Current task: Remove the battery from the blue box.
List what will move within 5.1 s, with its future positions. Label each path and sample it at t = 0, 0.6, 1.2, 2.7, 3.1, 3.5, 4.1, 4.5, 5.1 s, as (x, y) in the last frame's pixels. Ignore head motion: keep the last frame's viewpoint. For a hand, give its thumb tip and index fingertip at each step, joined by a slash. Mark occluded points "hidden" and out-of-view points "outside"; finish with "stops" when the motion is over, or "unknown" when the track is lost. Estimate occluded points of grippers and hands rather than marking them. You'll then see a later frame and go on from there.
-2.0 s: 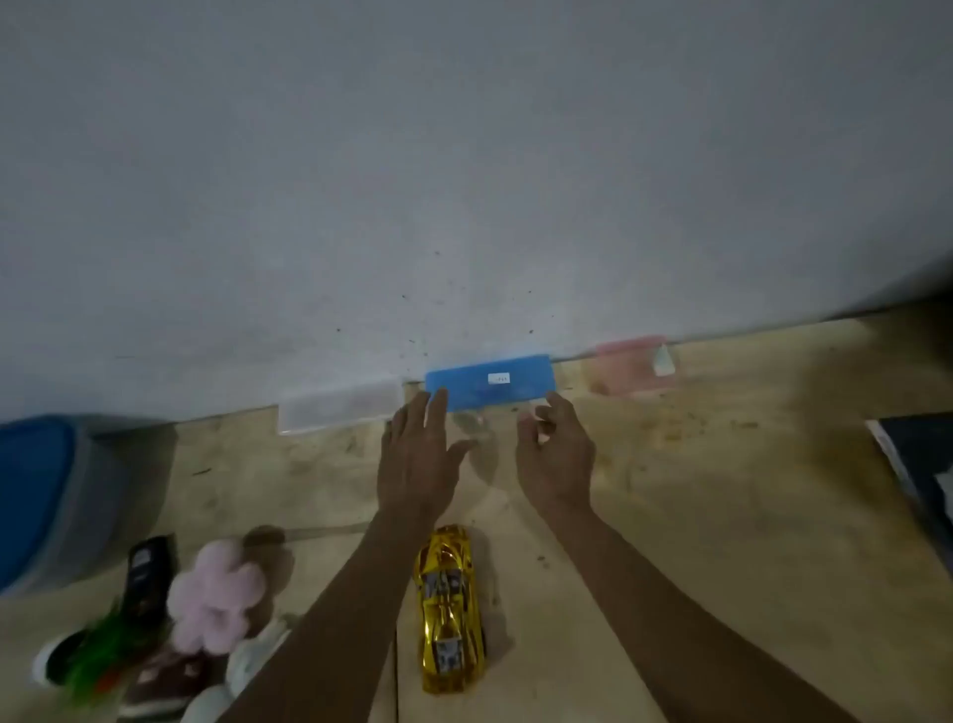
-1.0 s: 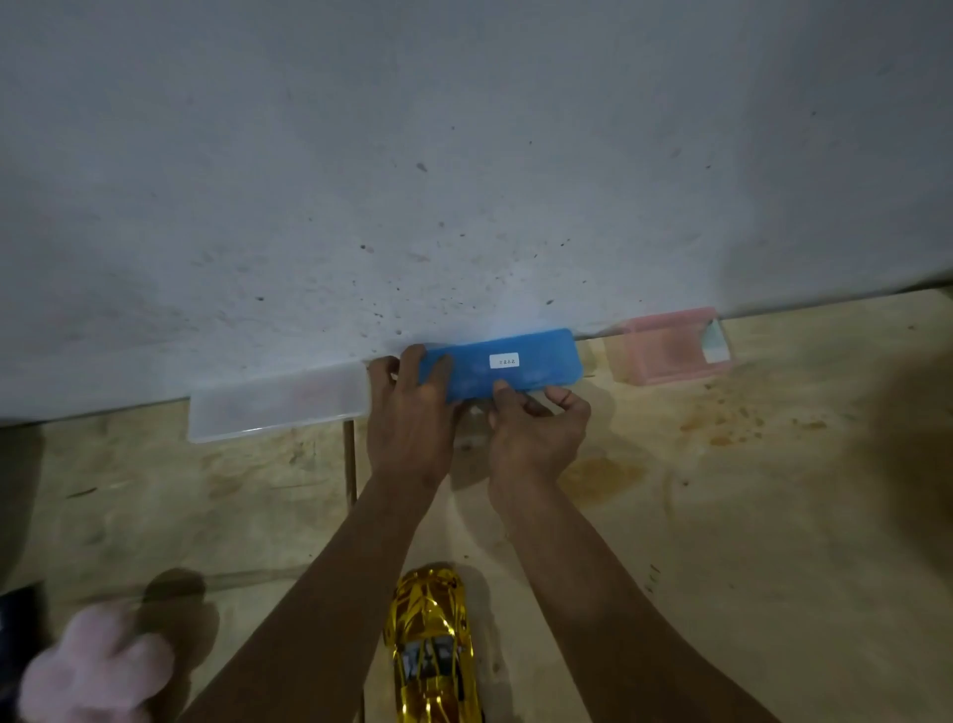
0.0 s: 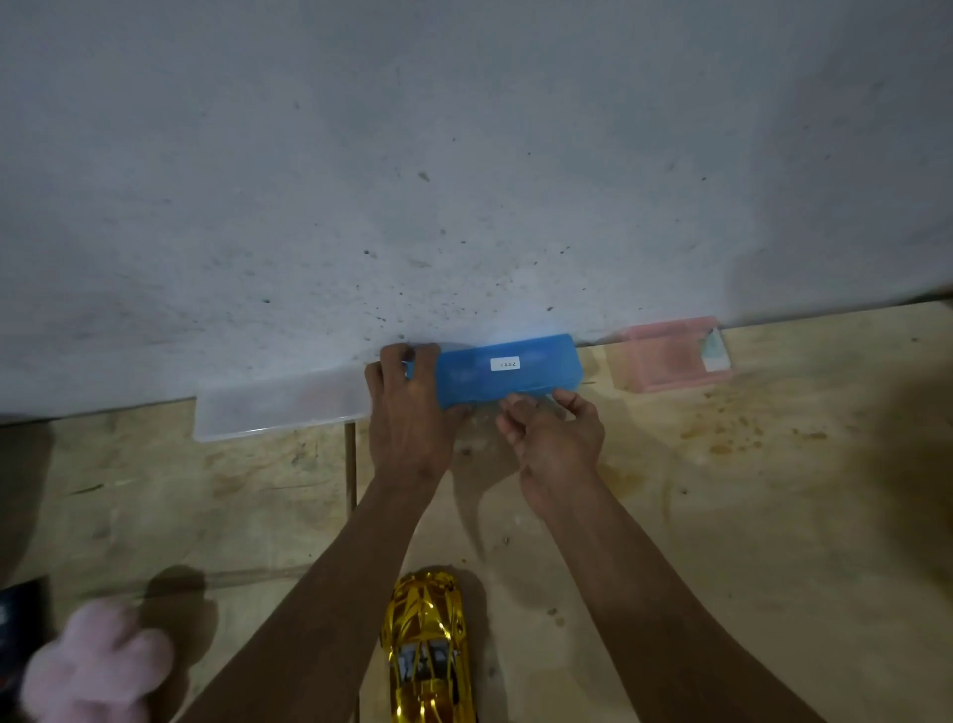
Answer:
bunch of blue batteries: hidden hidden (484, 382) (488, 403) (522, 368) (485, 436) (493, 436) (501, 443) (515, 454)
left hand: (466, 402)/(433, 356) (463, 406)/(429, 348) (472, 413)/(419, 353) (452, 425)/(439, 420) (449, 420)/(439, 410) (443, 427)/(438, 417) (445, 418)/(437, 414) (448, 417)/(437, 413) (454, 424)/(436, 409)
right hand: (507, 394)/(550, 383) (502, 375)/(522, 384) (518, 355)/(522, 322) (467, 404)/(500, 394) (501, 345)/(517, 367) (474, 423)/(485, 439) (470, 442)/(473, 429) (481, 439)/(481, 432) (524, 389)/(533, 328)

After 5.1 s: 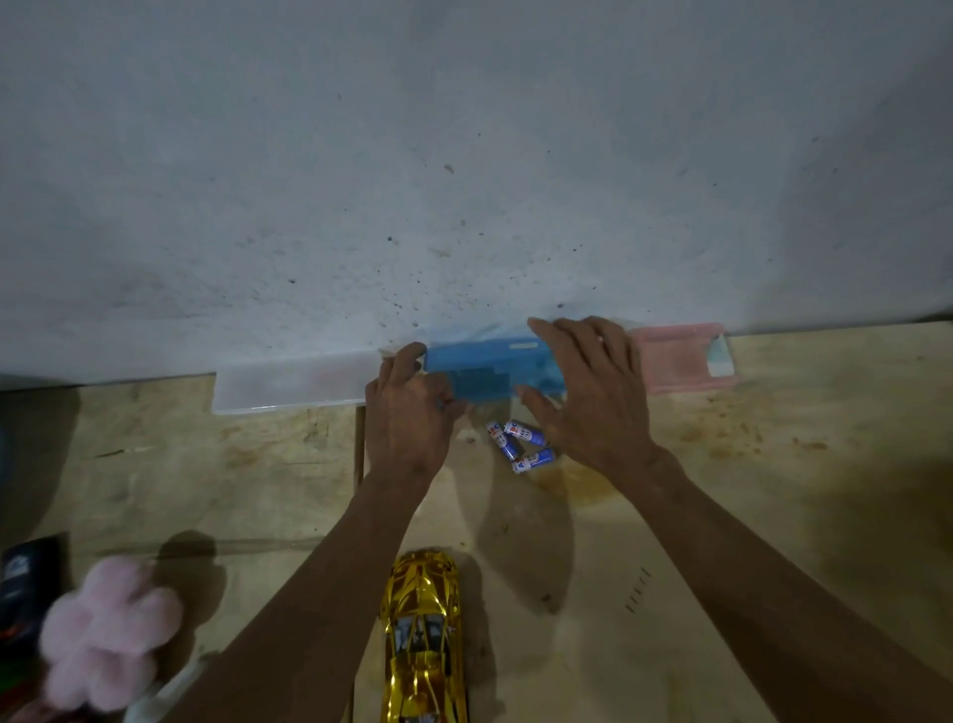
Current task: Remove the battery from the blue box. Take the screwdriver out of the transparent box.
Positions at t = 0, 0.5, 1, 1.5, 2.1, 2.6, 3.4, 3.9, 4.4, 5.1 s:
transparent plastic box: (295, 383) (295, 383) (295, 383) (295, 383) (299, 381) (300, 378) (270, 374) (274, 372) (267, 374) (275, 381)
red and clear screwdriver: hidden hidden hidden hidden hidden hidden (267, 393) (260, 395) (294, 336) (328, 374)
left hand: (461, 413)/(445, 398) (456, 405)/(448, 380) (438, 404)/(432, 365) (243, 438)/(218, 383) (256, 426)/(240, 385) (256, 426)/(239, 381) (253, 415)/(218, 363) (256, 411)/(220, 361) (257, 414)/(199, 345) (241, 404)/(215, 359)
right hand: (531, 382)/(542, 323) (548, 388)/(545, 368) (518, 385)/(512, 369) (292, 414)/(314, 409) (286, 395)/(323, 404) (278, 387)/(304, 401) (283, 383)/(270, 369) (276, 388)/(278, 377) (271, 355)/(286, 323) (305, 390)/(328, 351)

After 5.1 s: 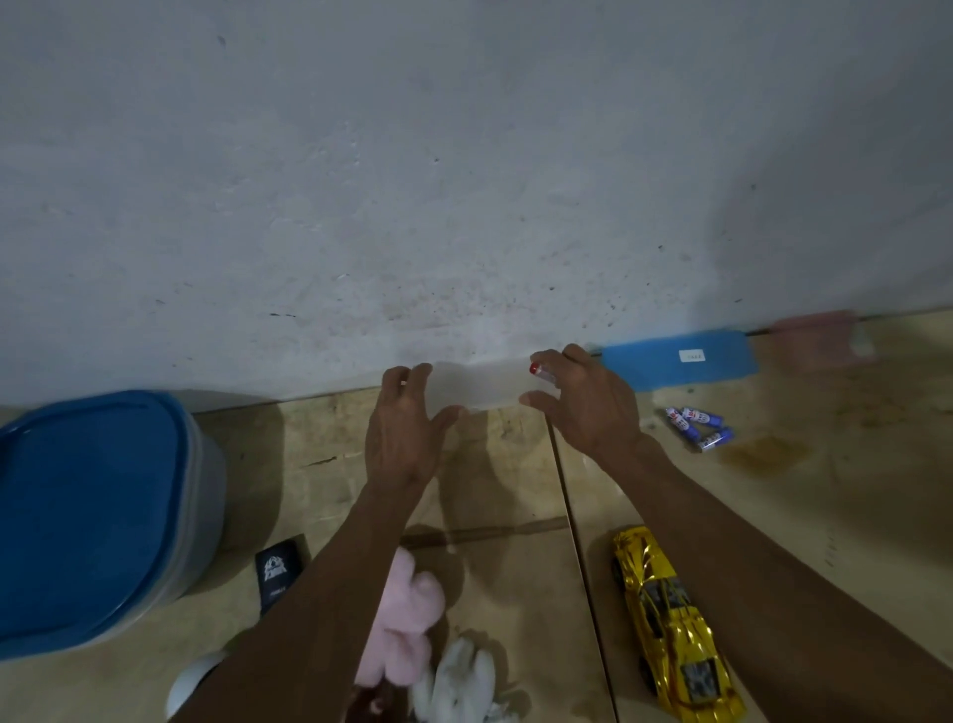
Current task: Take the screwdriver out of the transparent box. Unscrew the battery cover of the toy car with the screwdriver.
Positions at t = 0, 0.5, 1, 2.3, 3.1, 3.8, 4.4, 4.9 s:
transparent plastic box: (485, 383) (480, 384) (477, 376) (508, 397) stops
gold toy car: (675, 626) (675, 626) (675, 626) (766, 666) outside hidden hidden hidden
red and clear screwdriver: (543, 373) (508, 392) (506, 373) (831, 472) outside outside hidden hidden
left hand: (457, 405)/(426, 367) (465, 413)/(422, 363) (476, 417)/(416, 365) (744, 614)/(656, 538) (879, 703)/(873, 619) outside outside outside
right hand: (524, 388)/(534, 353) (520, 412)/(517, 382) (513, 371)/(513, 352) (843, 415)/(820, 417) outside outside unknown

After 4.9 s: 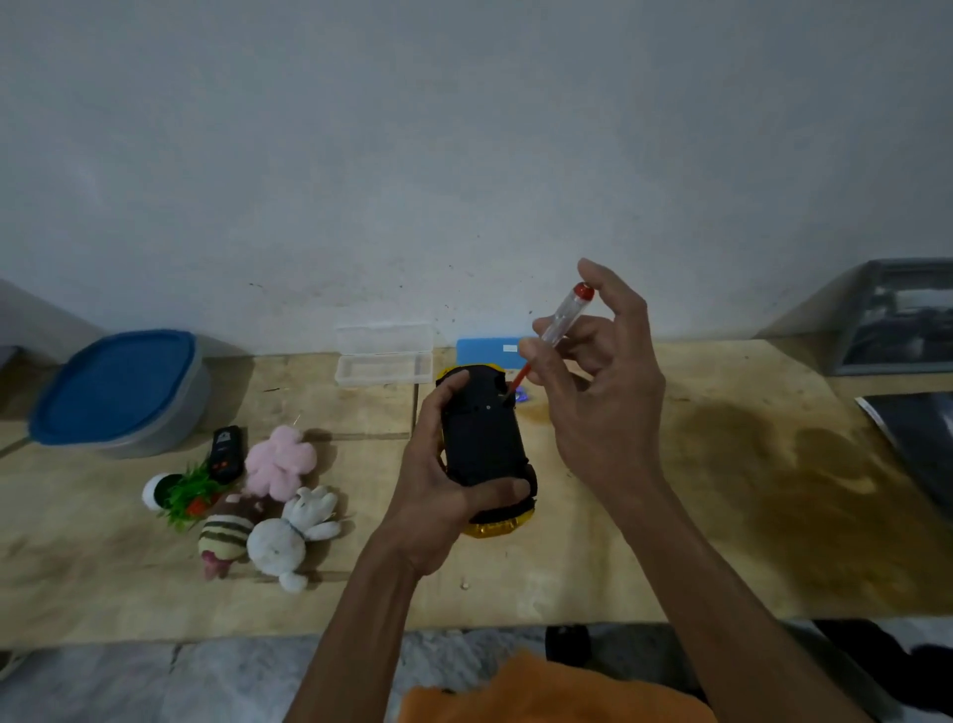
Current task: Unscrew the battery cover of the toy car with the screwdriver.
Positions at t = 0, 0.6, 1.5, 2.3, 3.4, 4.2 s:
red and clear screwdriver: (548, 340) (523, 348) (516, 341) (511, 333) (512, 337) (509, 393)
right hand: (531, 338)/(588, 267) (505, 346)/(562, 277) (506, 342)/(538, 273) (505, 342)/(515, 267) (498, 332)/(525, 251) (490, 401)/(463, 396)

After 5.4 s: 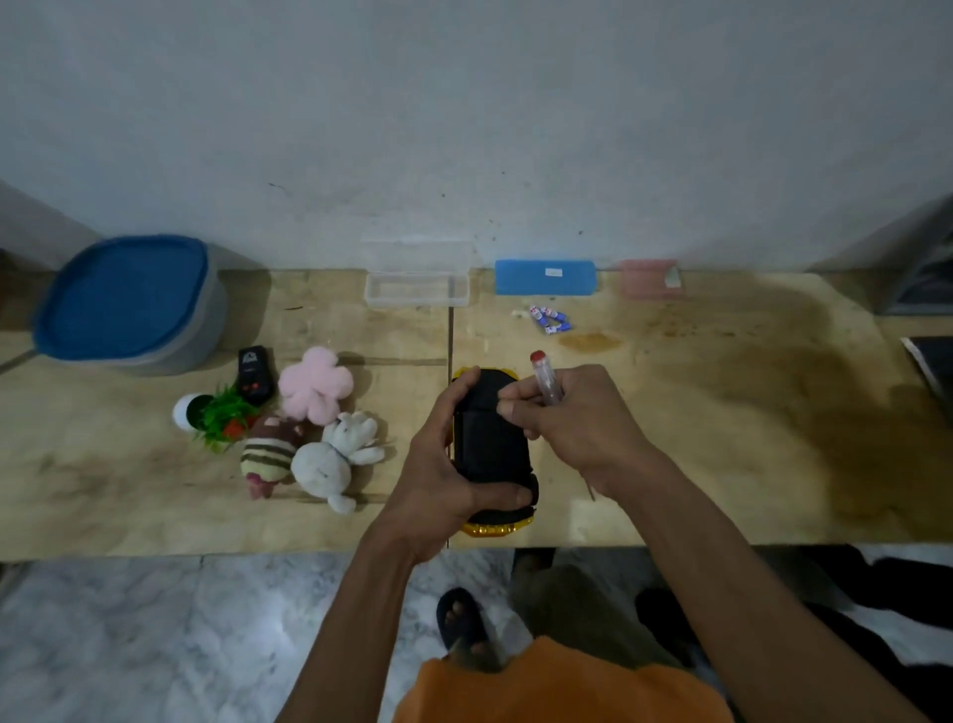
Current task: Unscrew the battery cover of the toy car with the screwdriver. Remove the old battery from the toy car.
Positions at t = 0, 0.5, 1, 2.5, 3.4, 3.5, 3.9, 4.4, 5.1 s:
gold toy car: (493, 452) (506, 389) (473, 400) (527, 344) (471, 357) (464, 367) (461, 375) (478, 367) (485, 368)
red and clear screwdriver: (552, 391) (599, 307) (550, 368) hidden (575, 394) stops
black battery cover: (493, 443) (537, 348) (526, 407) hidden hidden hidden hidden hidden (524, 407)
blue AA battery: hidden (499, 373) (468, 385) (526, 329) (475, 339) (468, 348) (470, 341) hidden hidden
blue AA battery: hidden (501, 384) (470, 395) (527, 341) (471, 354) (461, 367) (461, 373) (465, 361) (478, 352)
blue AA battery: hidden (505, 396) (474, 404) (528, 353) (471, 370) (461, 381) (463, 388) (470, 374) (482, 372)
left hand: (533, 506)/(488, 375) (544, 429)/(493, 336) (505, 434)/(459, 352) (556, 387)/(519, 291) (500, 404)/(474, 298) (493, 413)/(468, 310) (501, 418)/(468, 314) (500, 421)/(479, 301) (501, 419)/(489, 309)
right hand: (503, 406)/(503, 398) (552, 327)/(550, 327) (534, 392)/(545, 395) (550, 335)/(541, 328) (498, 349)/(497, 330) (484, 358)/(489, 342) (461, 344)/(476, 334) (480, 346)/(453, 348) (480, 339)/(472, 345)

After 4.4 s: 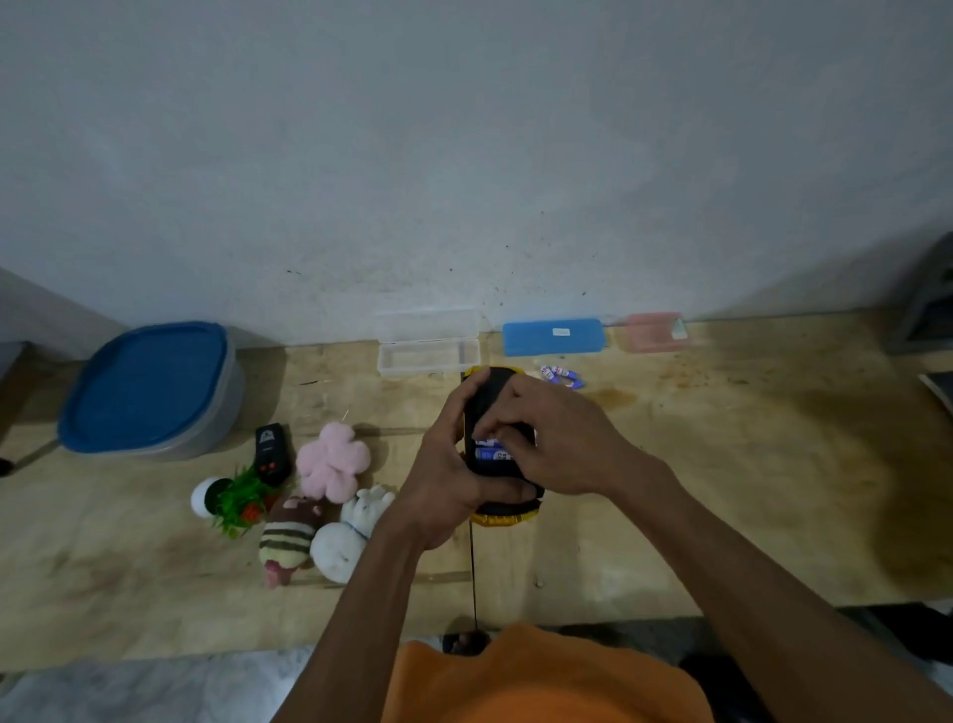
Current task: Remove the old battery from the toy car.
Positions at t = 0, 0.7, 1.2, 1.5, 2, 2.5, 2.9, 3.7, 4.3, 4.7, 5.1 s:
gold toy car: (500, 446) (506, 445) (490, 431) (480, 432) (467, 437) (469, 448) (458, 467) (504, 466) (504, 454) (495, 456) (512, 446)
blue AA battery: (487, 441) (499, 431) (534, 386) hidden hidden hidden hidden hidden hidden hidden hidden
blue AA battery: (493, 453) (504, 450) (490, 440) (480, 441) (474, 451) (476, 454) (461, 474) (608, 456) (601, 436) (656, 482) (742, 393)
left hand: (527, 501)/(497, 379) (527, 498)/(506, 386) (519, 483)/(484, 367) (511, 486)/(471, 372) (511, 489)/(458, 379) (509, 499)/(461, 390) (496, 520)/(454, 411) (526, 514)/(494, 427) (529, 497)/(486, 415) (527, 503)/(491, 424) (602, 393)/(574, 374)
right hand: (501, 424)/(474, 428) (500, 417)/(493, 425) (527, 348)/(506, 347) (521, 384)/(506, 410) (507, 427)/(489, 458) (512, 430)/(497, 442) (476, 453)/(480, 450) (610, 396)/(593, 427) (599, 376)/(587, 413) (655, 418)/(643, 450) (710, 370)/(705, 385)

